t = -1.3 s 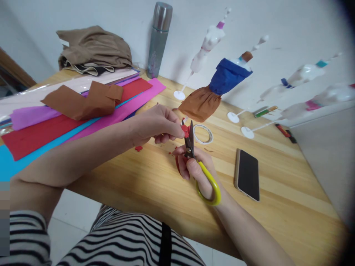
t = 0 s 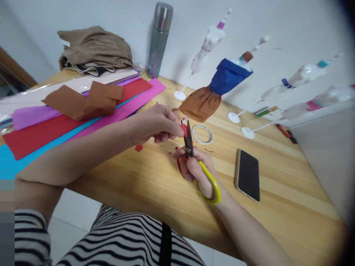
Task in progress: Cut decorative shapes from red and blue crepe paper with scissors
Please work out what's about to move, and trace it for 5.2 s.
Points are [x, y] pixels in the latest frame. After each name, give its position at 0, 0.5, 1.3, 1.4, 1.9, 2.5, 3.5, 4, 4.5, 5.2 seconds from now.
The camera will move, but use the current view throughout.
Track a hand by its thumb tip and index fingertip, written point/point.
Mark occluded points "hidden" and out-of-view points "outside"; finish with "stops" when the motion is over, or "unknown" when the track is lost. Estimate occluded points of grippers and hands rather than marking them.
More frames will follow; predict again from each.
scissors with yellow and red handles: [190, 151] [191, 152] [227, 143] [226, 142] [224, 142] [217, 143] [224, 143] [219, 145] stops
small red crepe paper flower: [184, 129] [186, 129] [194, 143] [194, 144] [193, 145] [189, 147] [191, 139] [190, 146] stops
left hand: [180, 134]/[174, 139] [188, 137]/[173, 135] [190, 146]/[184, 149] [189, 147]/[184, 149] [188, 149]/[183, 152] [189, 150]/[184, 152] [188, 143]/[184, 145] [190, 149]/[182, 150] [187, 152]/[183, 154] [188, 149]/[183, 152]
right hand: [186, 158]/[175, 161] [188, 158]/[176, 155] [194, 146]/[204, 136] [193, 146]/[201, 136] [192, 147]/[201, 135] [188, 150]/[196, 136] [191, 146]/[202, 136] [188, 149]/[200, 135] [186, 147]/[203, 132] [189, 146]/[203, 138]

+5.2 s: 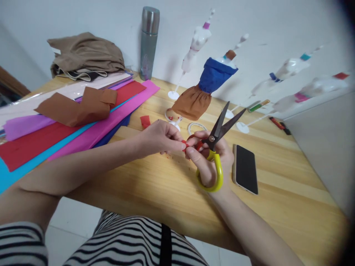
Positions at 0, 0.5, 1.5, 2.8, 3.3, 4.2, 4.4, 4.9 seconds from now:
scissors with yellow and red handles: [211, 141] [210, 141] [216, 137] [221, 136] [221, 136] [220, 134] [217, 135] [211, 136]
left hand: [182, 148]/[178, 151] [184, 153]/[179, 152] [182, 146]/[178, 151] [188, 144]/[183, 151] [191, 145]/[182, 152] [192, 146]/[183, 146] [193, 149]/[184, 148] [189, 149]/[182, 154]
right hand: [182, 145]/[195, 136] [183, 147]/[193, 136] [194, 142]/[200, 131] [193, 141]/[203, 132] [194, 142]/[203, 132] [196, 141]/[200, 131] [192, 143]/[200, 131] [190, 147]/[196, 135]

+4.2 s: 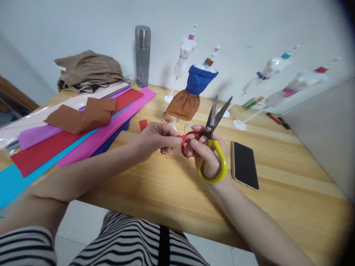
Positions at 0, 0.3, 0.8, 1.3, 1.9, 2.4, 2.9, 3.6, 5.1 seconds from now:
scissors with yellow and red handles: [209, 132] [206, 132] [201, 133] [203, 132] [207, 130] [206, 132] [203, 134] [179, 142] [177, 144]
small red crepe paper flower: [182, 139] [183, 142] [182, 146] [179, 148] [183, 138] [182, 140] [180, 139] [172, 127] [171, 130]
left hand: [184, 144]/[177, 145] [185, 146]/[178, 146] [183, 147]/[176, 152] [177, 149]/[173, 153] [182, 139]/[179, 146] [185, 134]/[176, 146] [184, 144]/[176, 147] [181, 129]/[169, 141] [175, 133]/[168, 143]
right hand: [188, 139]/[192, 130] [184, 141]/[192, 130] [182, 145]/[187, 134] unknown

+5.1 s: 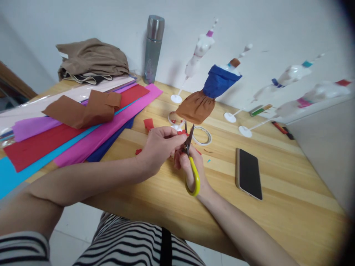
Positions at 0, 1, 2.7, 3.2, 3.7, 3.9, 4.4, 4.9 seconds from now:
scissors with yellow and red handles: [187, 149] [186, 150] [188, 147] [221, 139] [222, 139] [222, 138] stops
small red crepe paper flower: [183, 133] [181, 133] [183, 133] [187, 138] [190, 145] [191, 147] [193, 145] [192, 149]
left hand: [185, 136]/[179, 148] [184, 136]/[177, 148] [185, 137]/[179, 147] [190, 141]/[182, 150] [193, 150]/[185, 155] [194, 151]/[186, 155] [195, 152]/[186, 156] [187, 152]/[181, 157]
right hand: [181, 154]/[174, 157] [175, 153]/[172, 154] [183, 151]/[175, 156] [193, 146]/[202, 136] [191, 148]/[201, 136] [191, 147]/[200, 136] [196, 144]/[205, 131] [199, 144]/[203, 129]

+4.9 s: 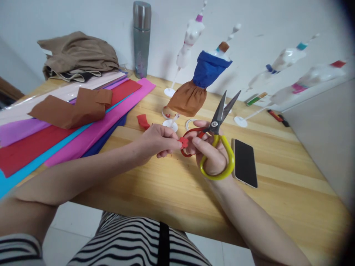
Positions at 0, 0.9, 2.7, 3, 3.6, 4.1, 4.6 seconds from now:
scissors with yellow and red handles: [214, 127] [209, 130] [192, 144] [209, 135] [206, 139] stops
small red crepe paper flower: [184, 143] [179, 139] [165, 129] [188, 127] [188, 126] [189, 127] [189, 128]
left hand: [179, 146]/[172, 152] [185, 145]/[177, 152] [167, 131]/[166, 134] [190, 134]/[189, 135] stops
right hand: [191, 137]/[195, 121] [183, 139]/[190, 128] [188, 157]/[182, 153] [205, 150]/[190, 143] [187, 154]/[191, 139] [186, 152]/[191, 139] [184, 154]/[190, 142]

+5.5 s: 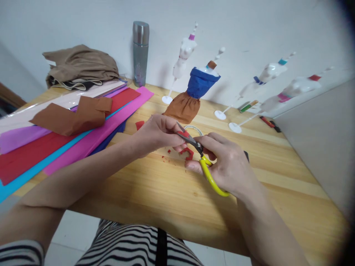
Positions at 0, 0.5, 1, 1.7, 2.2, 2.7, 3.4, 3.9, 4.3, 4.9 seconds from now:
scissors with yellow and red handles: [200, 148] [200, 149] [200, 150] [204, 149] [219, 137] [212, 139] [221, 136] [211, 135] [218, 129] [220, 130]
small red crepe paper flower: [185, 135] [185, 136] [184, 136] [183, 136] [186, 146] [188, 153] [189, 152] [190, 154] [195, 146] [192, 143]
left hand: [186, 144]/[184, 146] [187, 146]/[186, 143] [185, 146]/[186, 143] [186, 144]/[182, 143] [186, 152]/[181, 156] [187, 157]/[184, 160] [192, 158]/[187, 159] [190, 161]/[188, 159] [196, 151]/[189, 154] [195, 151]/[188, 156]
right hand: [180, 160]/[187, 148] [181, 164]/[185, 145] [182, 165]/[187, 149] [186, 161]/[190, 151] [191, 150]/[198, 132] [187, 152]/[192, 131] [191, 148]/[200, 128] [188, 149]/[192, 131] [196, 142]/[196, 122] [199, 140]/[198, 123]

